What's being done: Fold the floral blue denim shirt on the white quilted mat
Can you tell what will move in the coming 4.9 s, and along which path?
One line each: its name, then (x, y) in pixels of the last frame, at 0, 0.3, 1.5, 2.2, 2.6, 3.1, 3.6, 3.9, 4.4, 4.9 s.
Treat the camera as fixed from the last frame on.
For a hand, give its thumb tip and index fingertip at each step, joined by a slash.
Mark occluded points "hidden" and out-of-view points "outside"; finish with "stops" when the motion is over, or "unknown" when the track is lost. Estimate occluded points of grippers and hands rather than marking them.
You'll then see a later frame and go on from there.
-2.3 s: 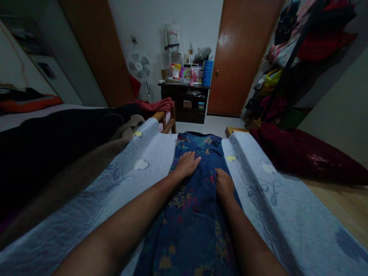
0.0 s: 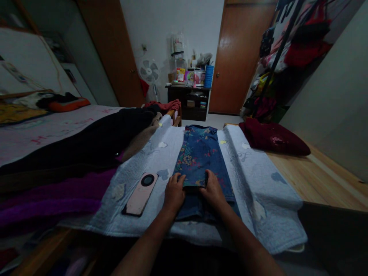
left hand: (180, 189)/(186, 176) (179, 189)/(189, 181) (194, 193)/(200, 185) (207, 201)/(211, 186) (207, 210)/(212, 189) (200, 167)/(203, 164) (202, 155)/(201, 155) (201, 144)/(204, 143) (198, 145)/(203, 139) (198, 145)/(200, 143)
right hand: (202, 188)/(204, 171) (209, 188)/(203, 181) (204, 182)/(203, 177) (203, 163)/(203, 157) (197, 159)/(201, 151) (204, 148)/(207, 145) (211, 144)/(208, 146) (209, 148)/(205, 144) (204, 149)/(203, 146) (206, 146)/(203, 145)

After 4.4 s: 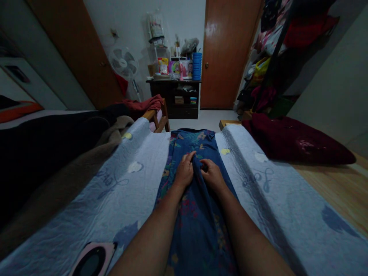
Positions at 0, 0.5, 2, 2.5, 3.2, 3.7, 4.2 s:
left hand: (191, 164)/(197, 153) (191, 163)/(194, 161) (199, 163)/(194, 155) (199, 164)/(193, 156) (192, 162)/(189, 156) (191, 162)/(189, 155) (193, 163)/(192, 156)
right hand: (200, 169)/(198, 163) (202, 165)/(197, 163) (204, 162)/(204, 169) (211, 167)/(211, 165) (199, 170)/(206, 161) (198, 173)/(197, 161) (199, 159)/(197, 152)

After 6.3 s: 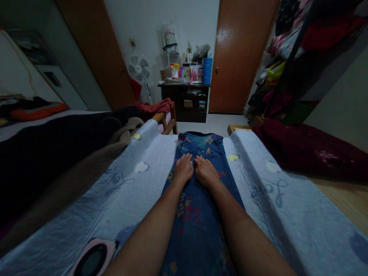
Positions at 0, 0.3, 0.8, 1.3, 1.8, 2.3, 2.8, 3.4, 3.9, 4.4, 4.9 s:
left hand: (190, 162)/(191, 155) (194, 155)/(195, 149) (194, 148)/(194, 142) (189, 142)/(186, 140) (187, 139)/(178, 134) (186, 139)/(181, 134) (198, 150)/(194, 141) (202, 167)/(203, 159) (207, 161)/(204, 157) (205, 159)/(202, 158) (204, 159)/(204, 154)
right hand: (197, 166)/(194, 159) (197, 167)/(194, 159) (196, 167)/(194, 159) (196, 167)/(193, 159) (196, 167)/(193, 159) (196, 167)/(194, 159) (196, 167)/(193, 159) (209, 163)/(206, 155) (214, 151)/(209, 149) (208, 148)/(206, 147) (211, 147)/(209, 144)

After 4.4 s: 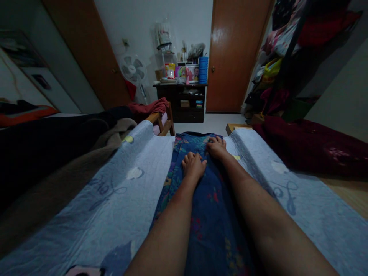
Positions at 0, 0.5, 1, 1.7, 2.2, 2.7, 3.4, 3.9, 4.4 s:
floral blue denim shirt: (200, 203) (202, 204) (202, 203) (202, 203) (203, 203) (204, 207) (199, 206) (201, 214) (201, 218)
left hand: (205, 161)/(201, 160) (204, 162)/(203, 156) (205, 161)/(206, 156) (204, 160)/(207, 158) (204, 162)/(206, 156) (193, 159)/(191, 152) (207, 218)/(199, 193) (208, 235)/(202, 207) outside/(212, 263)
right hand: (207, 149)/(205, 148) (211, 147)/(208, 145) (211, 144)/(209, 143) (212, 150)/(208, 146) (206, 151)/(208, 144) (208, 165)/(207, 156) (204, 165)/(204, 156) (211, 201)/(216, 181) (215, 258)/(217, 223)

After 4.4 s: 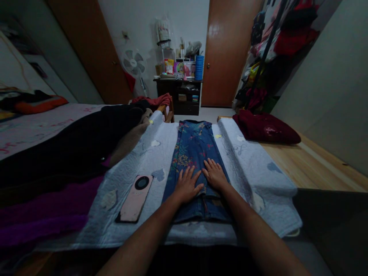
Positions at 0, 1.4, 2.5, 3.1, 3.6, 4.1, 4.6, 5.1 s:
left hand: (202, 185)/(201, 172) (197, 198)/(205, 185) (194, 199)/(199, 189) (178, 199)/(186, 191) (204, 213)/(204, 191) (205, 202)/(207, 191) (202, 198)/(207, 190) (201, 199)/(206, 188)
right hand: (202, 171)/(204, 162) (209, 195)/(204, 191) (204, 192)/(201, 180) (203, 196)/(198, 186) (206, 204)/(201, 188) (221, 191)/(221, 181) (209, 195)/(201, 185) (223, 186)/(220, 184)

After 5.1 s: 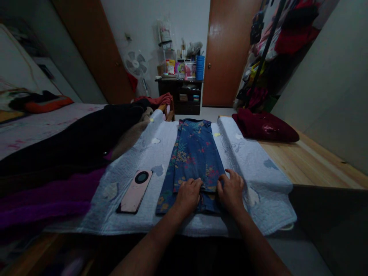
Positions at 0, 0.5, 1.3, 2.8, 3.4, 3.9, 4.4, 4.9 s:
left hand: (197, 192)/(203, 182) (174, 172)/(179, 170) (188, 191)/(188, 185) (190, 190)/(195, 180) (196, 198)/(200, 186) (194, 199)/(200, 187) (194, 211)/(196, 197) (194, 202)/(197, 202)
right hand: (219, 180)/(216, 178) (203, 183)/(197, 175) (202, 186)/(197, 179) (204, 193)/(198, 182) (205, 202)/(200, 185) (205, 208)/(205, 205) (207, 198)/(204, 200) (204, 205)/(204, 206)

